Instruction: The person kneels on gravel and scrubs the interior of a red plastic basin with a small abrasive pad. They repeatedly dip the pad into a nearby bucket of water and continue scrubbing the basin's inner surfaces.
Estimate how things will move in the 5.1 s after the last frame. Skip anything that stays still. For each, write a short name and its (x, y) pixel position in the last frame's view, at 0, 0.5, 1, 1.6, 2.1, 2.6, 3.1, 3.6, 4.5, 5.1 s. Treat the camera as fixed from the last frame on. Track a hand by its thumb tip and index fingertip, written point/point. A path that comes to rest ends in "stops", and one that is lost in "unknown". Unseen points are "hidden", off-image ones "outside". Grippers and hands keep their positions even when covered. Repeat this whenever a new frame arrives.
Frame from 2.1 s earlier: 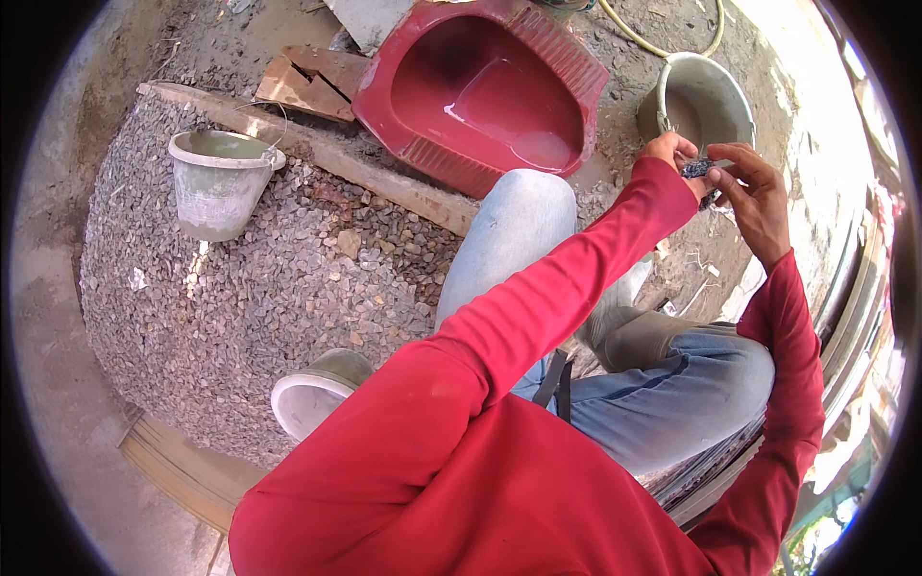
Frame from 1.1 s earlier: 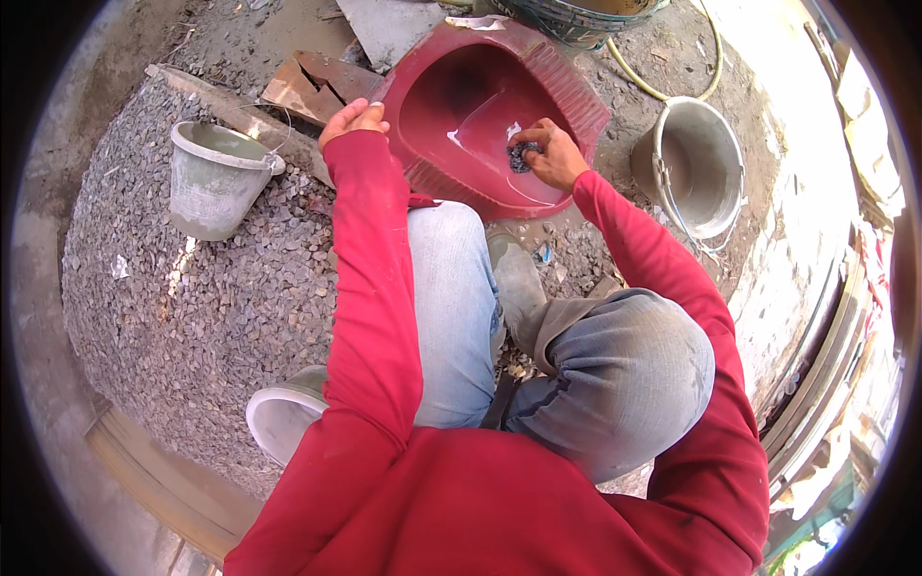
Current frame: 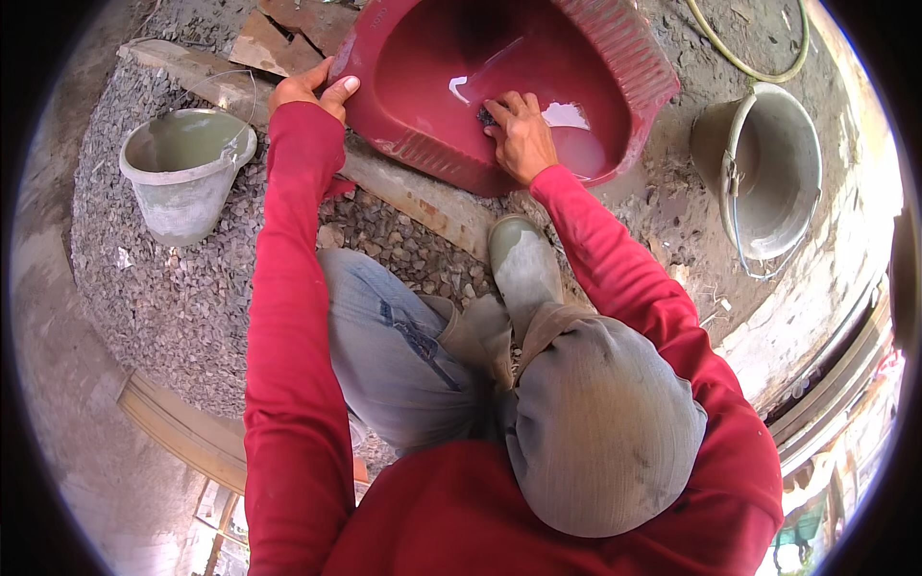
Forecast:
small dark scouring pad: (488, 117) (482, 109) (478, 123) (469, 130) (473, 121) (476, 123) (477, 117) (480, 114) (466, 114) (447, 92)
right hand: (493, 123)/(490, 107) (486, 118)/(485, 105) (482, 119)/(475, 110) (477, 119)/(469, 113) (476, 126)/(472, 123) (477, 125)/(471, 121) (479, 120)/(472, 115) (480, 110)/(472, 106) (465, 110)/(457, 107) (454, 91)/(445, 89)

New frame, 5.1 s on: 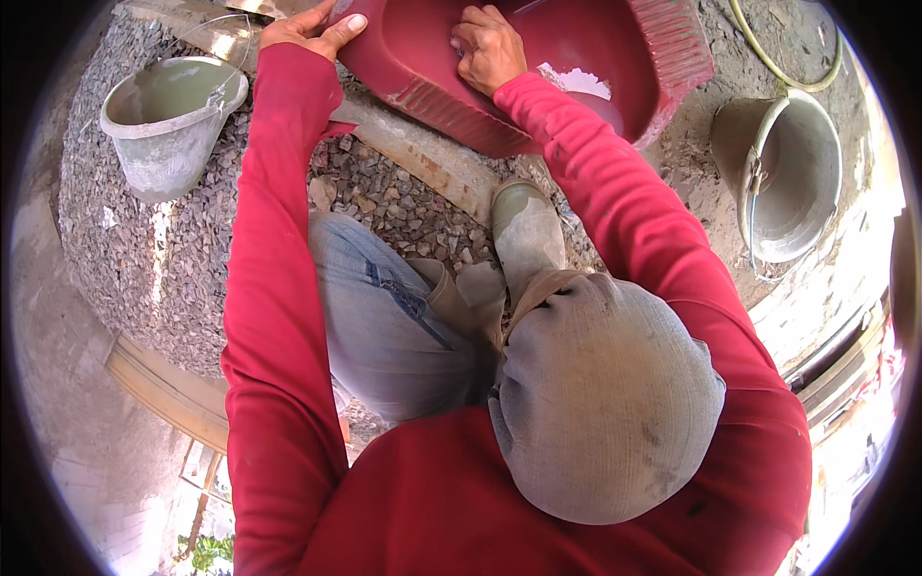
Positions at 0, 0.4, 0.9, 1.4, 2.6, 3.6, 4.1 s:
small dark scouring pad: (460, 46) (467, 82) (456, 36) (469, 59) (474, 60) (470, 53) (473, 75)
right hand: (468, 46)/(459, 43) (468, 70)/(462, 69) (460, 35)/(463, 35) (470, 53)/(472, 53) (489, 69)/(478, 58) (481, 58)/(473, 51) (479, 71)/(474, 66)

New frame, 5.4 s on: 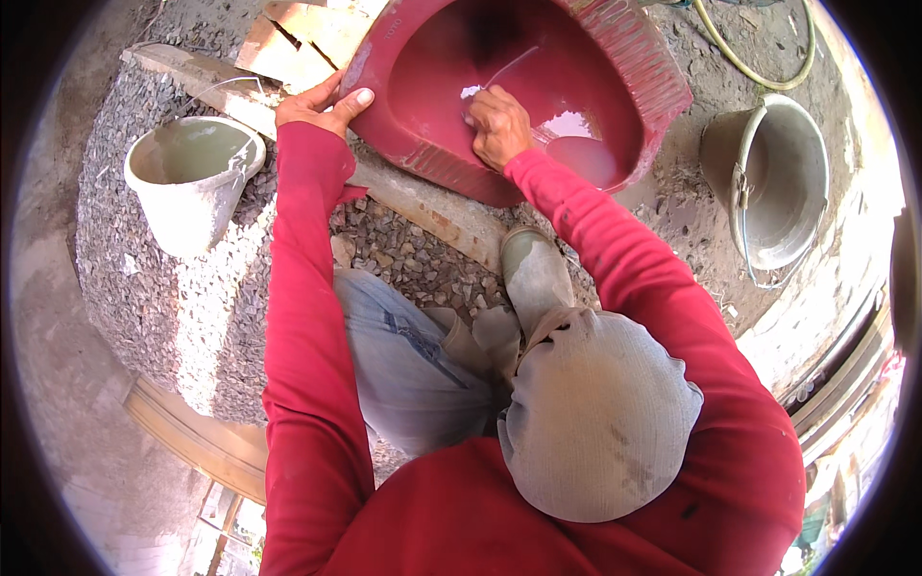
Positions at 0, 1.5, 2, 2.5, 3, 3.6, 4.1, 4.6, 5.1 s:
small dark scouring pad: (473, 118) (460, 137) (468, 120) (499, 96) (481, 127) (477, 125) (468, 129) (468, 111) (460, 111)
right hand: (479, 120)/(475, 120) (466, 135)/(465, 133) (474, 132)/(471, 131) (490, 87)/(498, 83) (489, 133)/(488, 124) (484, 130)/(478, 127) (474, 130)/(469, 125) (472, 110)/(465, 105) (466, 115)/(461, 110)

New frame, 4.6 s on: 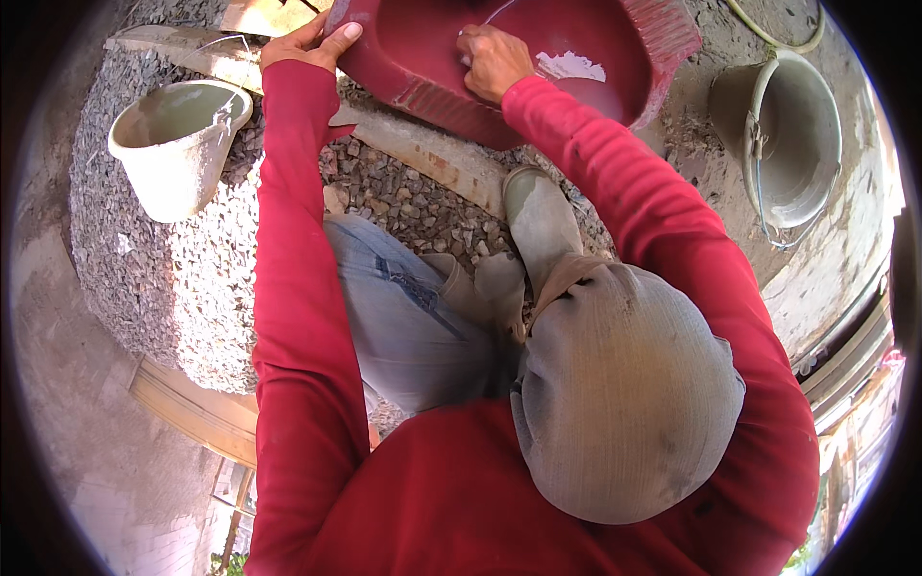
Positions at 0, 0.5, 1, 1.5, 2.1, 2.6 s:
small dark scouring pad: (467, 58) (459, 58) (425, 68) (432, 57) (410, 60) (458, 68)
right hand: (471, 56)/(464, 51) (465, 62)/(460, 57) (432, 67)/(430, 63) (439, 53)/(431, 50) (424, 53)/(417, 48) (463, 70)/(451, 66)

